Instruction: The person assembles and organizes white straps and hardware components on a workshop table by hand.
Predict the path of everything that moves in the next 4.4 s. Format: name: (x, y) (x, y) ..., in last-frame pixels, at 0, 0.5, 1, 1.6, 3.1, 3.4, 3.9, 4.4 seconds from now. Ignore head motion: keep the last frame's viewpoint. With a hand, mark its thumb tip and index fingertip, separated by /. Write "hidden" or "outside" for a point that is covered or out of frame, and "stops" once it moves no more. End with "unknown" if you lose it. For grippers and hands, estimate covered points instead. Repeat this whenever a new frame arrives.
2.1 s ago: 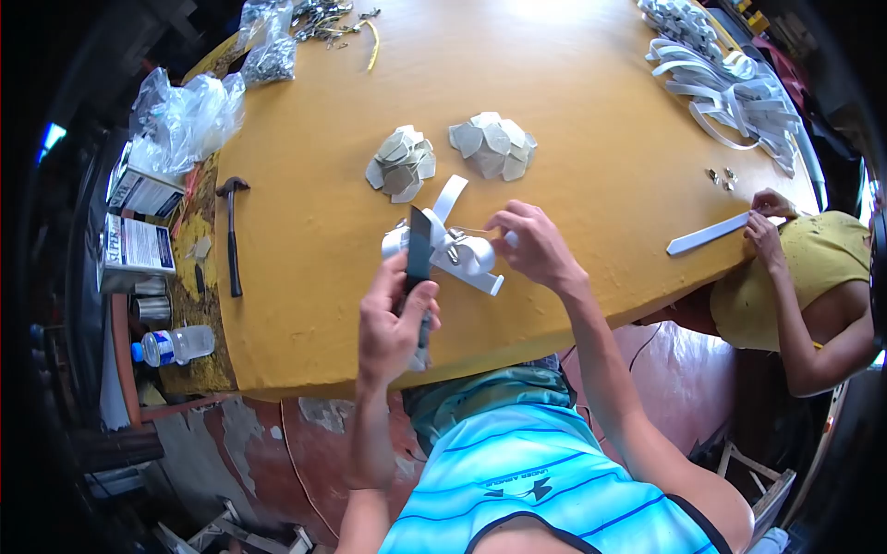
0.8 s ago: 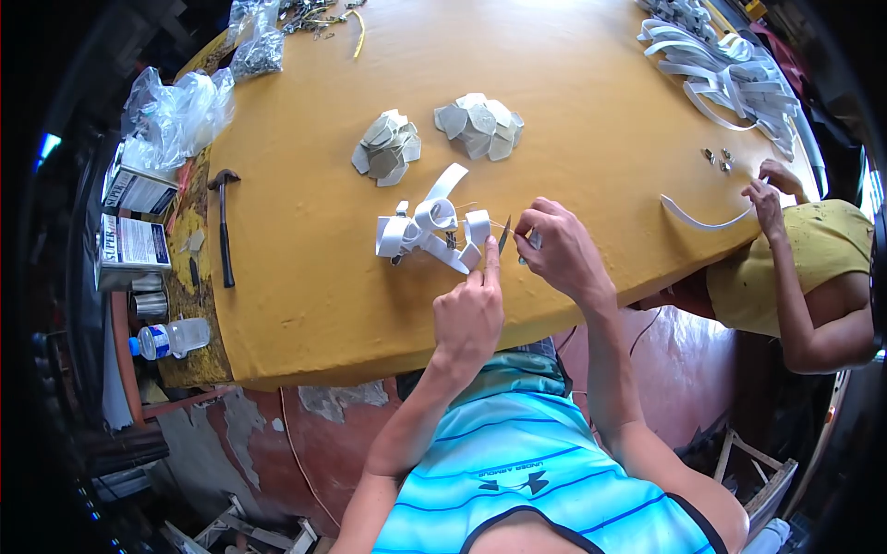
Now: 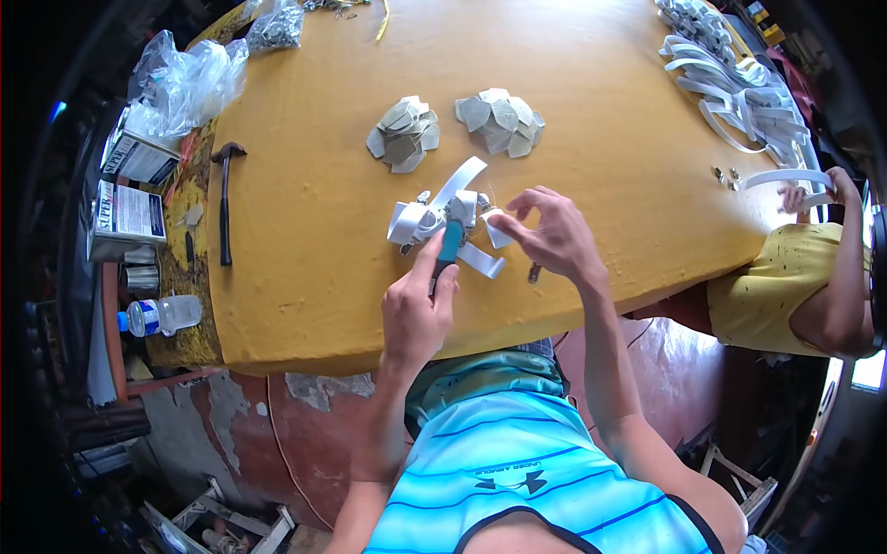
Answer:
teal utility knife: (448, 249) (476, 243) (465, 227) (335, 211) (478, 273) (473, 217) (482, 242) (493, 223)
looped white strap with clip: hidden hidden hidden hidden (502, 226) (505, 218) (525, 206) (535, 217)
rolled white strap with clip: (499, 229) (519, 226) (521, 240) (489, 199) hidden hidden hidden hidden
left hand: (449, 271)/(440, 230) (465, 273)/(463, 234) (458, 263)/(452, 220) (330, 242)/(322, 213) (472, 259)/(461, 264) (471, 241)/(469, 244) (478, 264)/(470, 267) (486, 241)/(486, 241)
right hand: (497, 221)/(511, 207) (510, 230)/(515, 216) (508, 249)/(511, 236) (466, 203)/(472, 196) (493, 230)/(505, 208) (490, 220)/(509, 197) (519, 205)/(524, 186) (513, 219)/(527, 205)

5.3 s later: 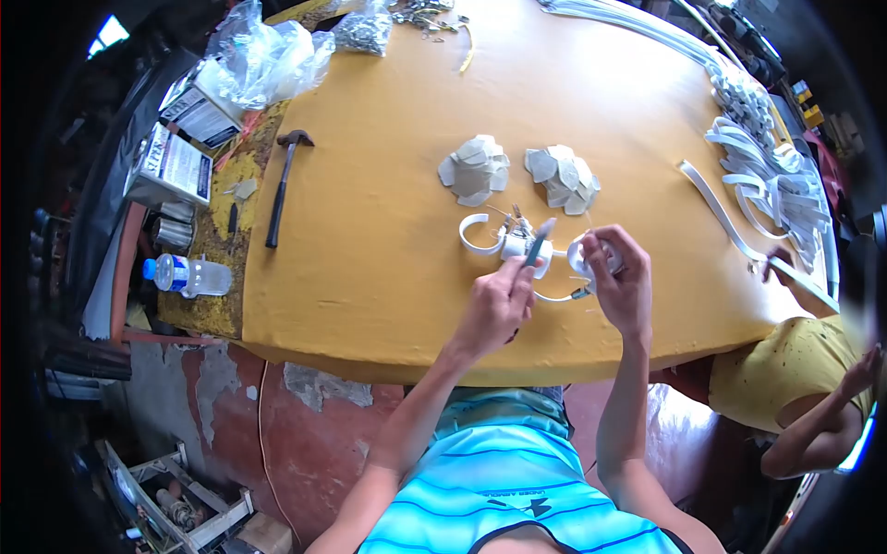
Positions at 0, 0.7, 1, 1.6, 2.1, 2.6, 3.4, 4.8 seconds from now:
teal utility knife: (534, 252) (454, 274) (447, 276) (482, 253) (504, 272) (520, 271) (527, 274) (418, 279)
looped white strap with clip: (588, 256) (634, 218) (644, 201) stops
rolled white strap with clip: (590, 285) (633, 246) (629, 237) stops
coiled white strap with clip: hidden (537, 257) (537, 257) (554, 208) (555, 211) (559, 240) (560, 272) (657, 196)
tightly rolled white strap: hidden (513, 248) (513, 248) (511, 225) (511, 218) (511, 229) (523, 240) (550, 239)
left hand: (529, 268)/(539, 265) (454, 274)/(465, 273) (446, 276)/(459, 275) (523, 273)/(498, 249) (510, 280)/(516, 286) (524, 283)/(531, 289) (532, 286)/(542, 286) (423, 263)/(440, 273)
right hand: (587, 240)/(587, 245) (640, 194)/(636, 206) (586, 234)/(584, 213) (550, 207)/(541, 212) (550, 209)/(540, 210) (543, 235)/(537, 227) (549, 261)/(551, 245) (660, 194)/(660, 174)

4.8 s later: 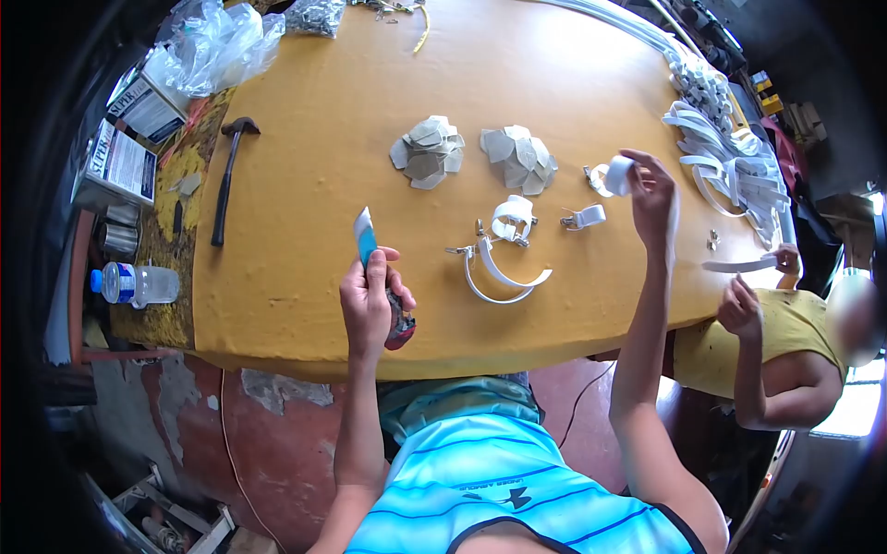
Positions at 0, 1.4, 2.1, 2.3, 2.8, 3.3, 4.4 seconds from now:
teal utility knife: (374, 269) (512, 264) (520, 252) (516, 245) (498, 248) (500, 255) (414, 261)
coiled white strap with clip: (619, 175) (584, 184) stops
tightly rolled white strap: (513, 219) (550, 208) (542, 222) (542, 221) (531, 228) (539, 233) (524, 271)
curved white strap with clips: (492, 273) (492, 273) (492, 273) (492, 273) (492, 273) (492, 273) (506, 330)
left hand: (379, 250)/(397, 261) (518, 272)/(519, 285) (525, 259)/(524, 274) (520, 253)/(527, 269) (501, 260)/(503, 263) (507, 268)/(508, 274) (410, 236)/(438, 258)
right hand: (623, 173)/(622, 153) (539, 211)/(542, 198) (535, 223)/(523, 194) (534, 221)/(532, 179) (523, 241)/(514, 203) (521, 261)/(508, 218) (500, 284)/(509, 268)

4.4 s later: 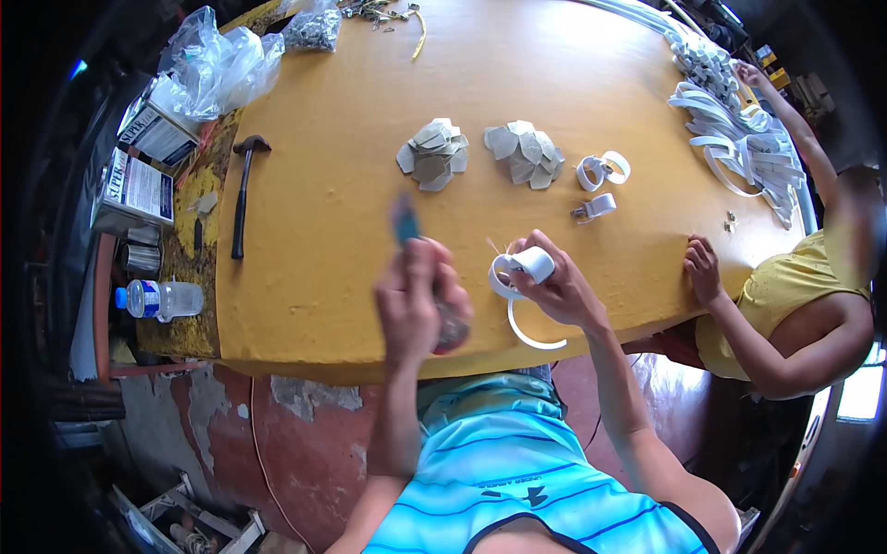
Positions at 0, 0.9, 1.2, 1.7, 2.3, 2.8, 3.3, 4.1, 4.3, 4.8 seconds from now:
teal utility knife: (417, 260) (415, 280) (423, 284) (497, 286) (503, 282) (503, 269) (490, 254) (527, 268) (519, 261) (492, 247)
tightly rolled white strap: (532, 265) (641, 233) stops
coiled white strap with clip: hidden (510, 238) (507, 239) (518, 187) (526, 200) (528, 235) (529, 230) (533, 207) (540, 217) (532, 224)
curved white strap with clips: (516, 324) (515, 309) (515, 309) (517, 238) (514, 240) (505, 239) (516, 259) (540, 265) (523, 244) (524, 317)
left hand: (411, 237)/(442, 257) (415, 262)/(433, 275) (425, 271)/(441, 282) (507, 275)/(519, 290) (508, 263)/(524, 280) (509, 258)/(520, 273) (497, 252)/(507, 266) (533, 265)/(542, 282) (526, 255)/(535, 273) (497, 244)/(508, 262)
right hand: (508, 279)/(517, 262) (558, 228)/(555, 187) (514, 239)/(499, 220) (530, 184)/(504, 178) (523, 194)/(490, 184) (529, 239)/(517, 229) (522, 234)/(523, 216) (536, 216)/(525, 189) (540, 223)/(537, 200) (520, 220)/(529, 214)

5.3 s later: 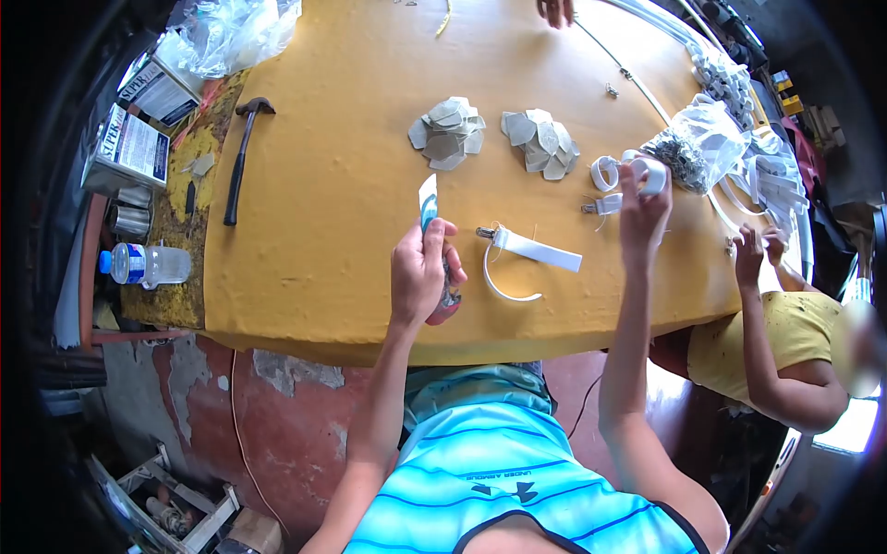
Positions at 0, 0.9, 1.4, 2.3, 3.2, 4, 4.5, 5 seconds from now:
teal utility knife: (434, 241) (495, 264) (507, 246) (499, 245) (307, 190) (202, 169) (202, 191) (202, 191)
coiled white strap with clip: (647, 175) (616, 166) stops
curved white strap with clips: (516, 249) (517, 222) (509, 218) (530, 226) (500, 248) (518, 244) (505, 240) (584, 215)
left hand: (437, 219)/(453, 235) (503, 268)/(510, 284) (515, 241)/(524, 259) (508, 240)/(518, 256) (316, 179)/(321, 191) (200, 166)/(185, 165) (502, 232)/(504, 222) (608, 162)/(597, 157)
right hand: (625, 167)/(635, 158) (522, 206)/(515, 200) (530, 223)/(519, 211) (519, 229)/(518, 216) (533, 223)/(534, 212) (538, 226)/(538, 211) (520, 225)/(522, 203) (659, 179)/(679, 167)

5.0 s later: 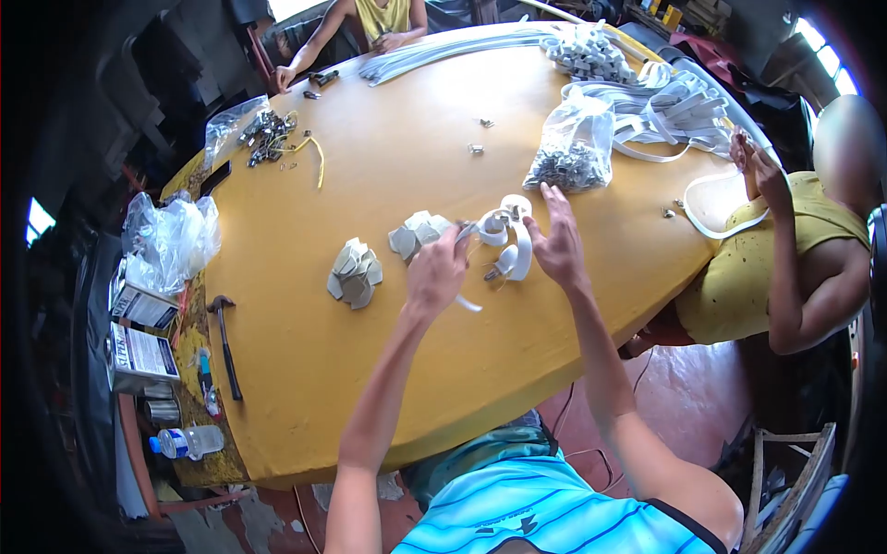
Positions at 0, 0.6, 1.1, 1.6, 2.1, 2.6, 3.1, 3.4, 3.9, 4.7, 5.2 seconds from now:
curved white strap with clips: (462, 296) (517, 285) (521, 284) (521, 280) (523, 277) (522, 279) (522, 278) (524, 274) (526, 269) (524, 264) (505, 266)
left hand: (467, 236)/(463, 235) (524, 256)/(516, 222) (518, 255)/(510, 228) (514, 254)/(504, 229) (515, 252)/(501, 224) (511, 252)/(500, 227) (511, 252)/(498, 224) (510, 253)/(491, 226) (510, 253)/(496, 228) (503, 251)/(490, 231) (238, 342)/(219, 339)
right hand: (532, 213)/(546, 188) (527, 251)/(539, 223) (534, 246)/(541, 224) stops

